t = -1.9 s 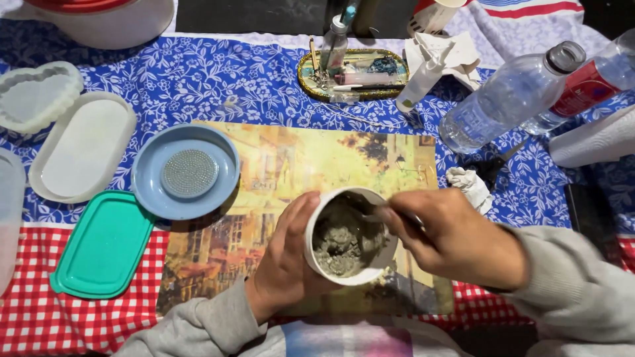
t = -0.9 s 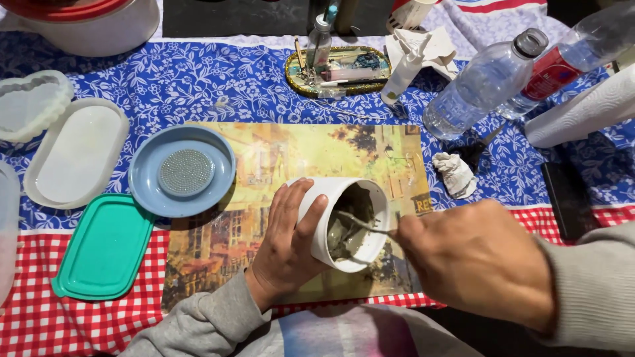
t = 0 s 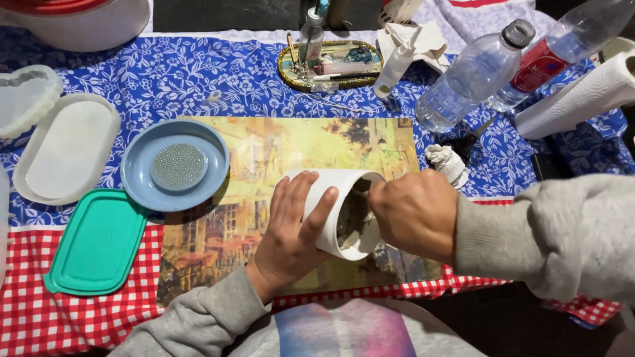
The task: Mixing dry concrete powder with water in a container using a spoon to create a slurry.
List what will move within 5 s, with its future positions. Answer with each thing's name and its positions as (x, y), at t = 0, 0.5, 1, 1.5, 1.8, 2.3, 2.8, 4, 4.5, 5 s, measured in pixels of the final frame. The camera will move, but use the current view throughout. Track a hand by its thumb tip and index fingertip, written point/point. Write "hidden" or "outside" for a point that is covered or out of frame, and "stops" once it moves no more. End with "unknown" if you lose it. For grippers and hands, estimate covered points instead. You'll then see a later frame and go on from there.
white mixing cup: (340, 213) (346, 211) (347, 212) (348, 213) (350, 216) (350, 207) (352, 213) (354, 216) (350, 208) (347, 202)
metal spoon: (365, 195) (375, 216) (375, 195) (374, 206) (377, 214) (381, 198) (377, 241) (385, 235) (383, 213) (386, 215)
left hand: (353, 245)/(333, 191) (357, 249)/(329, 183) (353, 253)/(324, 184) (357, 251)/(333, 184) (358, 256)/(335, 190) (354, 249)/(329, 181) (361, 257)/(337, 187) (357, 252)/(343, 193) (357, 249)/(325, 183) (349, 247)/(316, 176)
right hand: (387, 206)/(398, 200) (386, 216)/(400, 227) (404, 200)/(431, 207) (388, 212)/(396, 215) (383, 214)/(410, 226) (418, 208)/(426, 208) (385, 238)/(412, 252) (390, 234)/(417, 254) (419, 225)/(425, 221) (422, 220)/(437, 209)

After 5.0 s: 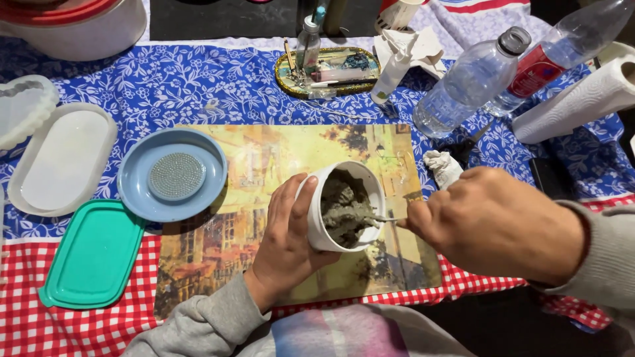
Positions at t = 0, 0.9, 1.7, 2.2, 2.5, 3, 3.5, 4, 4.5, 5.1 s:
white mixing cup: (343, 206) (349, 216) (349, 217) (346, 223) (350, 219) (349, 217) (349, 218) (351, 212) (350, 219) (350, 223)
metal spoon: (382, 219) (376, 215) (377, 218) (369, 231) (383, 216) (381, 215) (391, 229) (384, 222) (366, 220) (369, 227)
left hand: (346, 251)/(312, 181) (352, 254)/(325, 192) (360, 261)/(331, 194) (355, 261)/(336, 200) (352, 256)/(325, 195) (351, 256)/(324, 193) (351, 248)/(334, 191) (354, 258)/(325, 186) (356, 260)/(333, 194) (355, 260)/(337, 198)
right hand: (417, 223)/(432, 213) (392, 227)/(412, 219) (377, 216)/(410, 235) (396, 246)/(398, 241) (426, 234)/(447, 228) (427, 222)/(435, 218) (410, 230)/(435, 247) (397, 225)/(423, 238) (374, 229)/(391, 219) (391, 231)/(400, 225)

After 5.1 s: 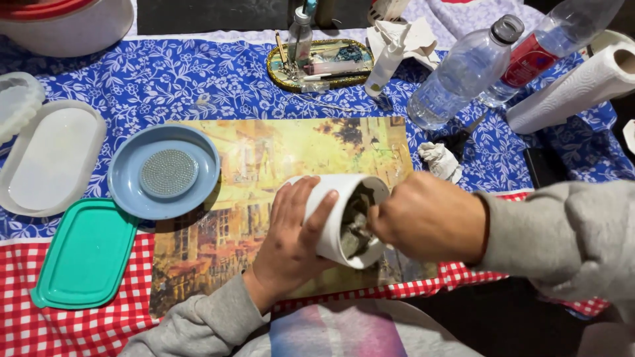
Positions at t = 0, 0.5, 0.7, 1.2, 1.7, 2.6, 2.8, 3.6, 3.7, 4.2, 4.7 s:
white mixing cup: (345, 219) (343, 216) (343, 215) (344, 207) (345, 216) (344, 209) (343, 210) (327, 200) stops
metal spoon: (365, 222) (362, 229) (376, 226) (373, 197) (367, 212) (375, 212) (370, 233) (384, 178) stops
clear open water bottle with dark neck: (462, 74) (462, 74) (462, 74) (462, 74) (462, 74) (462, 74) (462, 74) (462, 74) (478, 72) (517, 70) (441, 144)
left hand: (352, 256)/(332, 194) (349, 255)/(326, 190) (349, 256)/(323, 190) (348, 250)/(320, 181) (354, 258)/(324, 190) (343, 253)/(314, 183) (346, 256)/(314, 184) (331, 248)/(297, 164) (337, 248)/(300, 164) (313, 212)/(303, 176) (340, 246)/(297, 164)
right hand: (387, 226)/(396, 219) (389, 234)/(397, 229) (408, 228)/(413, 221) (408, 201)/(406, 192) (374, 214)/(401, 225) (413, 227)/(432, 219) (411, 242)/(414, 230) (458, 95)/(532, 63) (446, 93)/(519, 60) (467, 117)/(552, 41) (418, 188)/(432, 113)

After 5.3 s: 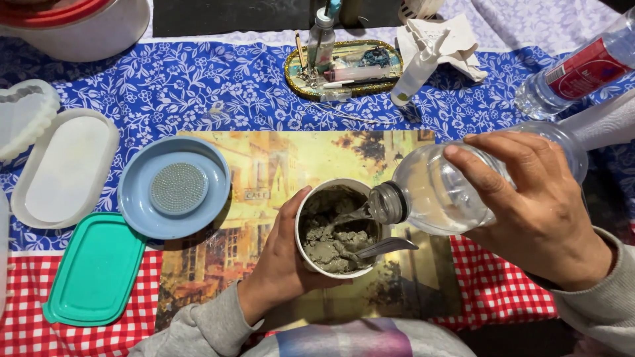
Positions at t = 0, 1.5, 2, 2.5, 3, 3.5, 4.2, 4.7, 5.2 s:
white mixing cup: (341, 229) (341, 228) (338, 226) (325, 215) (332, 227) (347, 237) (337, 229) (342, 234) (346, 234)
metal spoon: (384, 247) (384, 247) (384, 247) (384, 247) (384, 247) (372, 232) (350, 224) (366, 249) (365, 230)
clear open water bottle with dark neck: (476, 182) (452, 187) (541, 92) (532, 89) stops
left hand: (351, 278)/(307, 192) (350, 283)/(307, 192) (345, 271)/(305, 188) (336, 258)/(284, 184) (331, 289)/(280, 182) (358, 275)/(305, 203) (352, 266)/(298, 199) (353, 271)/(304, 201) (351, 275)/(308, 203)
right hand: (449, 216)/(452, 149) (438, 218)/(450, 143) (494, 132)/(560, 57) (498, 104)/(575, 59) (547, 131)/(560, 84) (392, 233)/(397, 228) (377, 223)/(392, 220) (400, 251)/(407, 243) (391, 242)/(427, 234)

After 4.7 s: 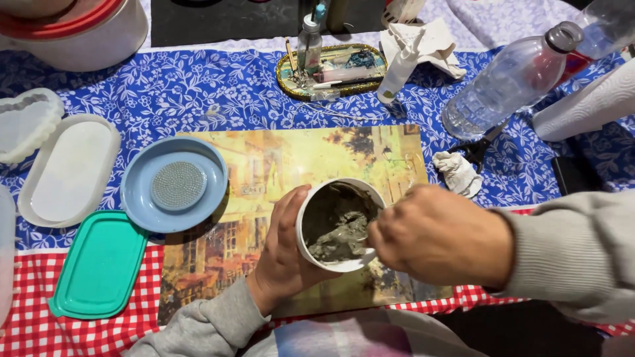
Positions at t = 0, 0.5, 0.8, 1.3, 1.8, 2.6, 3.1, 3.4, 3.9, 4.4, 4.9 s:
metal spoon: (364, 236) (364, 214) (363, 203) (368, 205) (360, 232) (369, 208) (376, 203) (380, 218) (362, 239) (376, 214) (369, 201)
left hand: (352, 262)/(303, 193) (350, 266)/(308, 196) (359, 273)/(323, 204) (353, 271)/(316, 198) (351, 268)/(308, 193) (359, 272)/(320, 198) (358, 271)/(313, 194) (353, 269)/(309, 192) (354, 266)/(317, 203) (354, 268)/(311, 197) (359, 264)/(317, 191)
right hand: (396, 240)/(402, 231) (387, 229)/(421, 220) (372, 207)/(394, 205) (375, 212)/(407, 213) (366, 244)/(394, 234) (397, 219)/(399, 216) (381, 206)/(415, 205) (405, 222)/(443, 216) (374, 243)/(393, 234) (394, 231)/(425, 223) (389, 210)/(397, 214)

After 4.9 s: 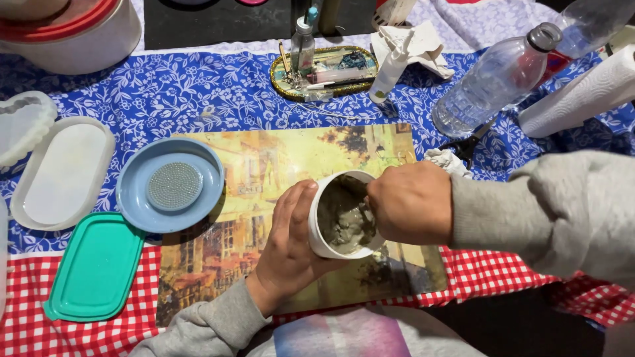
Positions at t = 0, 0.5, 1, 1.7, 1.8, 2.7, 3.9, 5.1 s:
metal spoon: (363, 198) (373, 206) (350, 232) (369, 201) (371, 207) (380, 203) (374, 218) (361, 213)
right hand: (382, 207)/(390, 211) (382, 211)/(414, 208) (361, 238)/(388, 232) (395, 208)/(404, 206) (397, 217)/(407, 215) (413, 204)/(448, 217) (392, 225)/(401, 225) (382, 203)/(400, 211)

